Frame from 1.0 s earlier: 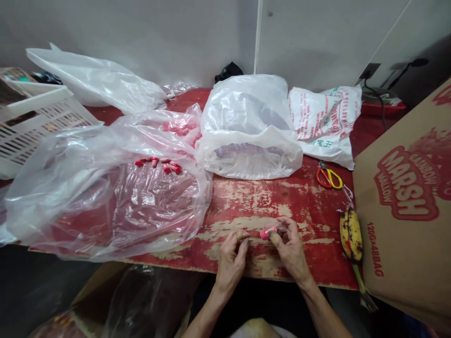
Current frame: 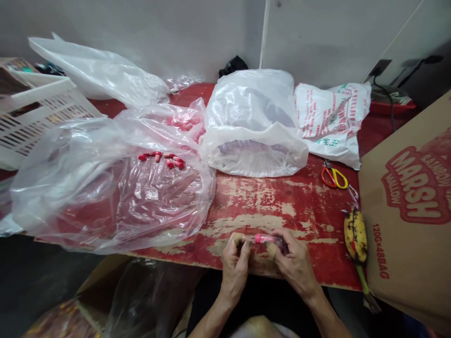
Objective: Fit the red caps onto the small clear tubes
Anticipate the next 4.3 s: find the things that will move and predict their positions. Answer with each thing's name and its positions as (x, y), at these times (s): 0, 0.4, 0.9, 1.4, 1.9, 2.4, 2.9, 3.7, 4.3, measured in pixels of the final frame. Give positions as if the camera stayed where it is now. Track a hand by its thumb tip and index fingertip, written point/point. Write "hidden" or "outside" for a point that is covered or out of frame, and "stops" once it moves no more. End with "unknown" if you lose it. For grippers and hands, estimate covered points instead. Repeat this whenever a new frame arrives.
small clear tube with red cap: (268, 239) (272, 234) (264, 246) (126, 304) hidden hidden hidden hidden hidden
red cap: hidden hidden hidden hidden hidden hidden (195, 198) (231, 204) (228, 204)
left hand: (249, 240)/(250, 246) (243, 237)/(246, 234) (261, 255)/(262, 236) (124, 313)/(123, 303) (141, 214)/(145, 209) (167, 164)/(173, 164) (192, 200)/(193, 197) (229, 207)/(234, 205) (225, 209)/(230, 203)
right hand: (271, 241)/(270, 238) (269, 234)/(271, 229) (261, 250)/(265, 237) (267, 252)/(264, 239) (261, 241)/(257, 234) (257, 235)/(248, 228) (258, 235)/(250, 231) (242, 158)/(240, 158) unknown

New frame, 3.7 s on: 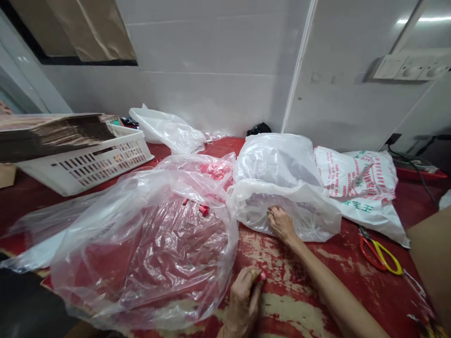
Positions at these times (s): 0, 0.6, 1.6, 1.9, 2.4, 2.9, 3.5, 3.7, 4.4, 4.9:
red cap: (262, 276) (258, 274) (291, 321) (302, 335) outside (309, 333) (311, 334) (309, 332) (310, 333) (314, 335)
small clear tube: hidden hidden (326, 326) outside outside (322, 337) hidden hidden hidden hidden
left hand: (260, 279)/(266, 278) (254, 281)/(260, 273) (288, 327)/(277, 312) outside/(287, 326) outside/(304, 337) outside/(304, 325) (265, 330)/(271, 314) (265, 328)/(269, 312) stops

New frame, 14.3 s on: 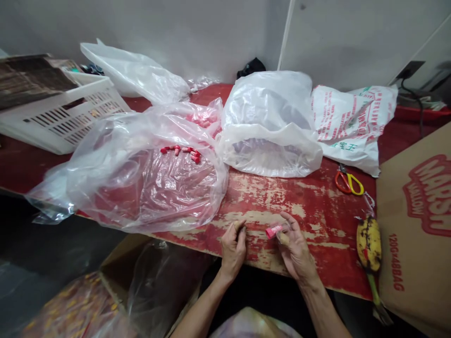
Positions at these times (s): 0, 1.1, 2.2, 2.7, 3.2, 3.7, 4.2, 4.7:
red cap: (273, 231) (270, 233) (266, 236) (270, 232) (277, 231) (275, 232) (282, 236) (279, 237)
small clear tube: (283, 227) (276, 234) hidden hidden (287, 229) (288, 229) hidden hidden
right hand: (280, 233)/(284, 214) (270, 237)/(269, 223) (268, 239)/(265, 222) (270, 237)/(270, 220) (288, 229)/(289, 215) (284, 234)/(288, 217) (281, 234)/(283, 236) (277, 234)/(280, 237)

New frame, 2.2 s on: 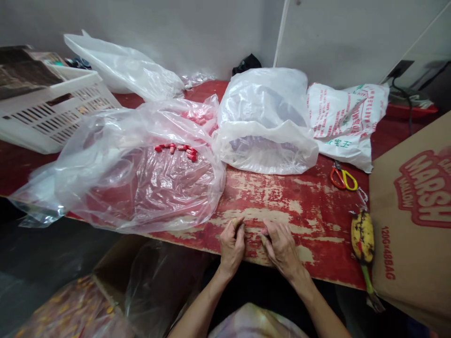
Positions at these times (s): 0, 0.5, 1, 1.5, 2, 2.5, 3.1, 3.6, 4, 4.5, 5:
red cap: (265, 232) (269, 228) (276, 227) (274, 228) (280, 232) (278, 233) (277, 230) (280, 229) (268, 236) (267, 236) (277, 231)
small clear tube: hidden hidden (285, 224) (286, 225) hidden hidden (289, 228) (294, 235) (283, 240) (280, 243) hidden
left hand: (242, 226)/(246, 219) (243, 225)/(246, 218) (242, 225)/(246, 218) (242, 225)/(246, 218) (243, 225)/(246, 218) (243, 225)/(246, 218) (243, 225)/(246, 218) (243, 225)/(245, 218) (264, 239)/(265, 236) (263, 238)/(264, 237) (248, 231)/(247, 227)
right hand: (267, 235)/(263, 219) (269, 233)/(269, 216) (287, 224)/(288, 211) (283, 229)/(286, 213) (279, 230)/(281, 232) (276, 230)/(278, 233) (280, 228)/(279, 228) (283, 239)/(289, 229) (273, 243)/(275, 235) (267, 243)/(266, 234) (278, 231)/(278, 224)

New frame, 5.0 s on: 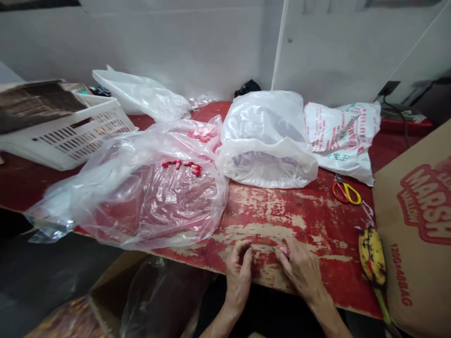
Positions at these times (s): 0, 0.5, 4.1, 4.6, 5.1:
red cap: hidden hidden hidden (234, 230) (273, 241)
small clear tube: hidden hidden hidden (266, 179) (301, 243)
right hand: (282, 247)/(282, 241) (275, 255)/(278, 241) (238, 160)/(240, 156) (262, 185)/(261, 171) (307, 245)/(306, 230)

